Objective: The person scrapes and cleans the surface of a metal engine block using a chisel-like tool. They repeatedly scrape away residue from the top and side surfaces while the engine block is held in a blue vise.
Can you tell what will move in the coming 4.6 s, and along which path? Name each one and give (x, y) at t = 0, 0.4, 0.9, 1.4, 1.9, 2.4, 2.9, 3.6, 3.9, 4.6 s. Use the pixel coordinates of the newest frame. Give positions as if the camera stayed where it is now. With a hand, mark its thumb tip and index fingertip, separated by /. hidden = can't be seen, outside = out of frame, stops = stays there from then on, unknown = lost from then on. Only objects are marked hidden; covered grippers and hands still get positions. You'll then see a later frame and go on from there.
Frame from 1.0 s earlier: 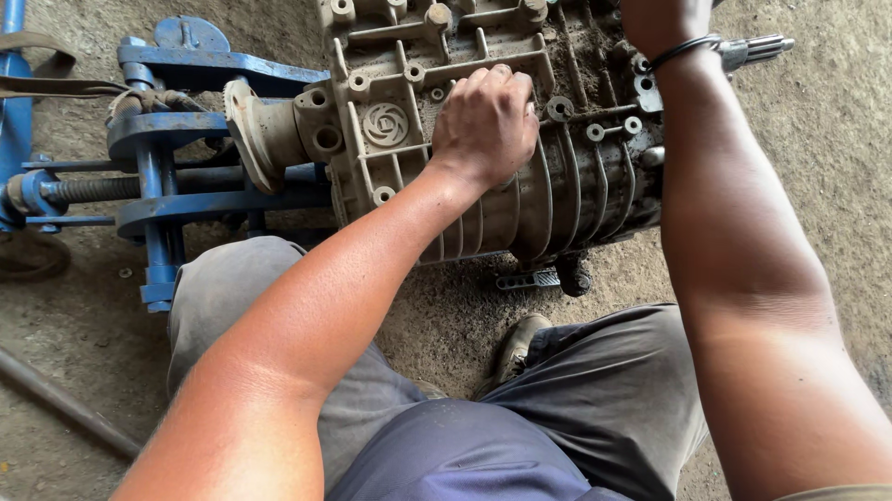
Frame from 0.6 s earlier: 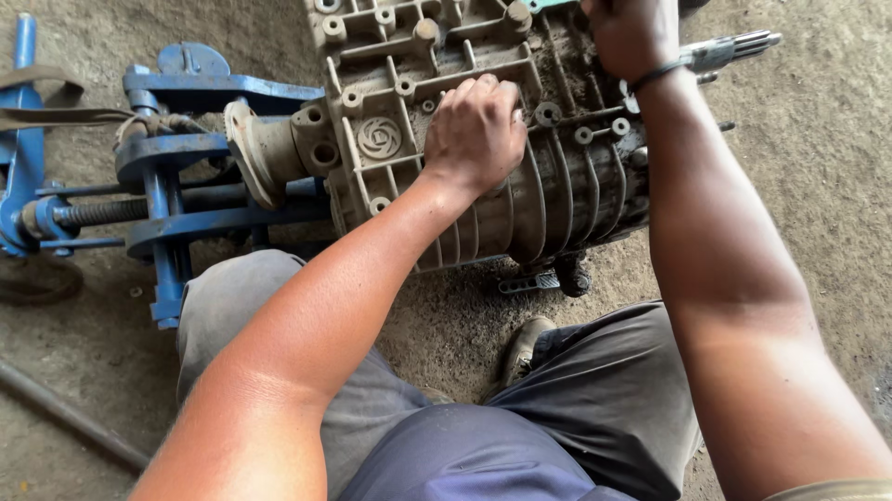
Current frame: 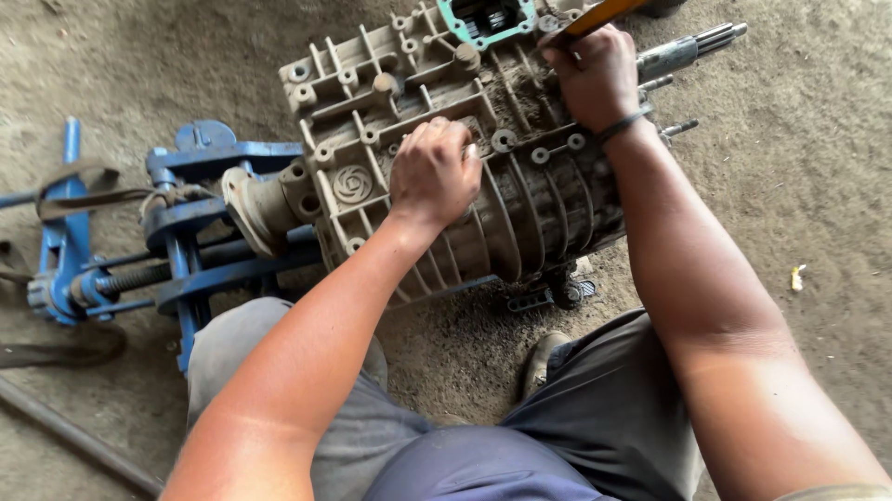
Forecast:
flat metal scraper blade with orange section: (591, 19) (567, 37) (591, 34) (584, 44) (580, 48) (565, 53) (548, 58) (569, 79) (572, 83) (574, 92)
right hand: (548, 49)/(551, 42) (562, 70)/(562, 70) (600, 33)/(606, 28) (610, 25)/(604, 41) (610, 33)/(600, 43) (574, 45)/(578, 47) (554, 49)/(556, 46) (582, 54)/(582, 72) (595, 52)/(589, 55) (594, 57)/(594, 75)

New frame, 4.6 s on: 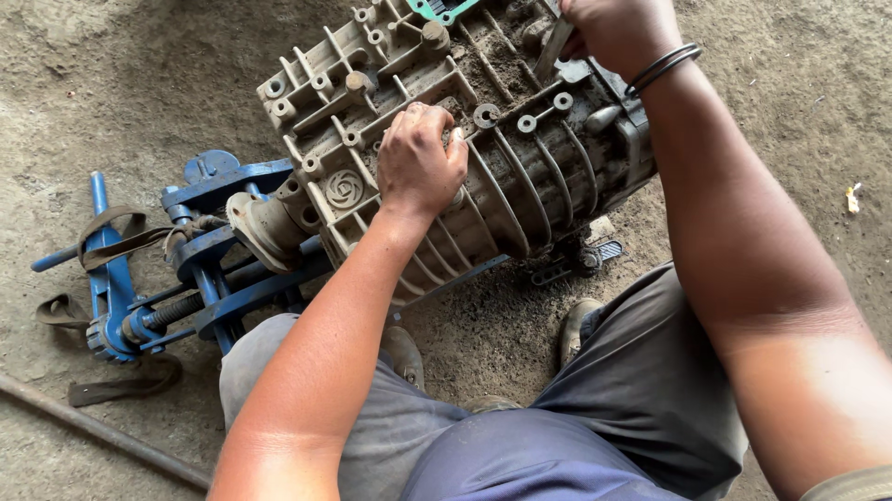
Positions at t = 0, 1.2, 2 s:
flat metal scraper blade with orange section: (556, 42) (526, 43) (537, 36)
right hand: outside/(574, 18) (531, 1)/(528, 17) (546, 5)/(543, 13)

